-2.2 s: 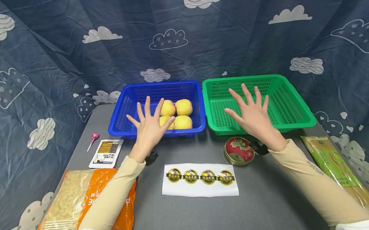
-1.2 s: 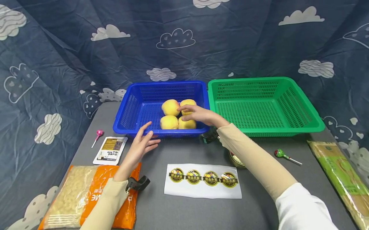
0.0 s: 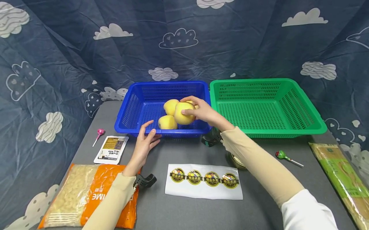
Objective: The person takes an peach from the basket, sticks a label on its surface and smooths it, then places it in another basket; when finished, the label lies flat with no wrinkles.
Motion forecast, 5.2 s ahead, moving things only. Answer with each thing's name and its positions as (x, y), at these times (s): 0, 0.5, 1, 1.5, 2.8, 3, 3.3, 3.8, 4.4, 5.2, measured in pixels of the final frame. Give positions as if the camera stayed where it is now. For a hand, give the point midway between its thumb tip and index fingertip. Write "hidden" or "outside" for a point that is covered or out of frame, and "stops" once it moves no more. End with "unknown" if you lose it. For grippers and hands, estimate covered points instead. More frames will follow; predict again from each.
yellow peach: (184, 113) (197, 133) (205, 154) stops
round black and gold label: (230, 181) (230, 181) (230, 181) (230, 181) (230, 181) (229, 182) (228, 178) (212, 152) (207, 150) (206, 151)
left hand: (159, 125) (160, 126) (160, 126) (160, 126) (222, 196) (221, 196) (222, 196) (215, 170) (209, 152) (207, 149)
right hand: (186, 107) (200, 126) (207, 146) (208, 148) (231, 181) (233, 179) (234, 172) (218, 147) (213, 147) (213, 149)

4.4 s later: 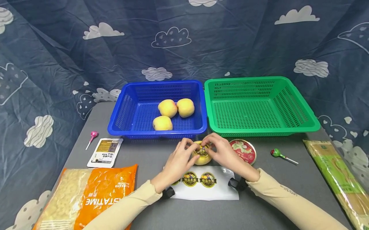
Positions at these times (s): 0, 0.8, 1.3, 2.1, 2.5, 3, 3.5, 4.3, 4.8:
yellow peach: (201, 155) (200, 154) (201, 154) (202, 155) (201, 155) (201, 155) (201, 156) (201, 156) (214, 158)
round black and gold label: (202, 151) (201, 151) (201, 151) (202, 152) (201, 152) (201, 151) (201, 152) (201, 152) (213, 157)
left hand: (205, 152) (202, 149) (202, 149) (204, 148) (205, 146) (205, 148) (203, 146) (209, 151) (222, 157)
right hand: (209, 147) (208, 149) (208, 147) (210, 144) (211, 147) (208, 150) (210, 148) (214, 146) (253, 132)

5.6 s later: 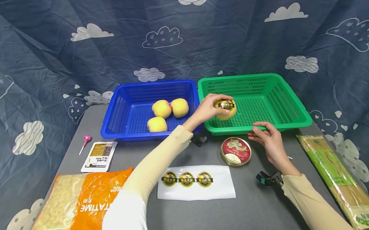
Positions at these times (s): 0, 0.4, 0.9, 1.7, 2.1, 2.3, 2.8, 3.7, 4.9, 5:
yellow peach: (225, 109) (228, 113) (225, 120) (219, 120) stops
yellow peach: (157, 125) (157, 125) (157, 125) (157, 125) (157, 125) (157, 125) (157, 125) (155, 121) (194, 151) (194, 152)
round black and gold label: (226, 105) (229, 108) (229, 119) (220, 118) stops
left hand: (236, 106) (238, 110) (235, 119) (181, 115) (148, 133) (144, 131) stops
right hand: (259, 127) (259, 126) (259, 127) (257, 127) (228, 107) (206, 100) (165, 113) (159, 116) (199, 145) (199, 146)

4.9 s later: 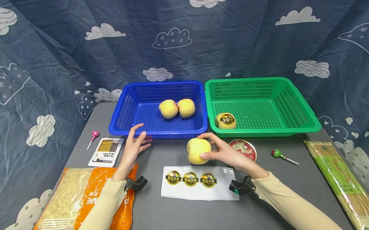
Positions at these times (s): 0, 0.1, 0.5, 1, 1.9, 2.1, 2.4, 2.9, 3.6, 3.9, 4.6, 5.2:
round black and gold label: (208, 180) (208, 180) (208, 180) (208, 180) (207, 181) (208, 175) (205, 157) (201, 151) (204, 152) (204, 151) (202, 151) (201, 152)
left hand: (150, 128) (150, 128) (150, 127) (183, 158) (205, 195) (205, 195) (205, 189) (203, 154) (203, 150) stops
right hand: (205, 145) (205, 147) (204, 148) (211, 152) (218, 174) (218, 169) (215, 151) (209, 144) (207, 151) (206, 152) (209, 148) (210, 144)

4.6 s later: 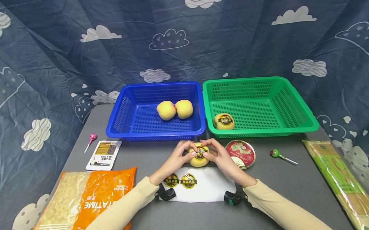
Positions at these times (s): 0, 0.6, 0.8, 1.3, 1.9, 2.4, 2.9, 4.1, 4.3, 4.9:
yellow peach: (199, 155) (199, 155) (199, 155) (198, 155) (199, 156) (200, 156) (199, 156) (204, 157) (216, 154) (229, 107)
round black and gold label: (201, 152) (199, 153) (199, 153) (198, 153) (200, 153) (201, 153) (201, 153) (204, 157) (215, 154) (229, 104)
left hand: (202, 151) (202, 149) (202, 148) (204, 148) (205, 150) (204, 149) (204, 149) (214, 157) (223, 153) (238, 105)
right hand: (208, 149) (208, 145) (209, 144) (208, 147) (208, 148) (204, 151) (208, 150) (238, 135) (250, 131) (255, 130)

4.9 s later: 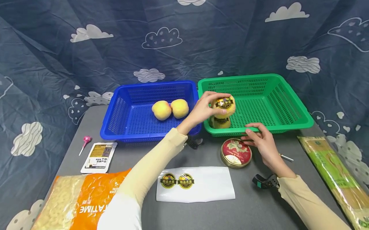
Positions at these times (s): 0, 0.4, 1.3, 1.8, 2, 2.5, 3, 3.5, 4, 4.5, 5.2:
yellow peach: (179, 108) (179, 108) (179, 108) (179, 108) (179, 108) (179, 108) (179, 108) (179, 109) (173, 111) (168, 106) (182, 111)
round black and gold label: (224, 103) (225, 95) (222, 102) stops
left hand: (233, 104) (233, 96) (231, 94) (194, 93) (173, 105) (149, 135) (144, 130) stops
right hand: (251, 128) (252, 128) (251, 128) (251, 128) (251, 127) (222, 102) (189, 82) (176, 96) (174, 107) (173, 101) (188, 106)

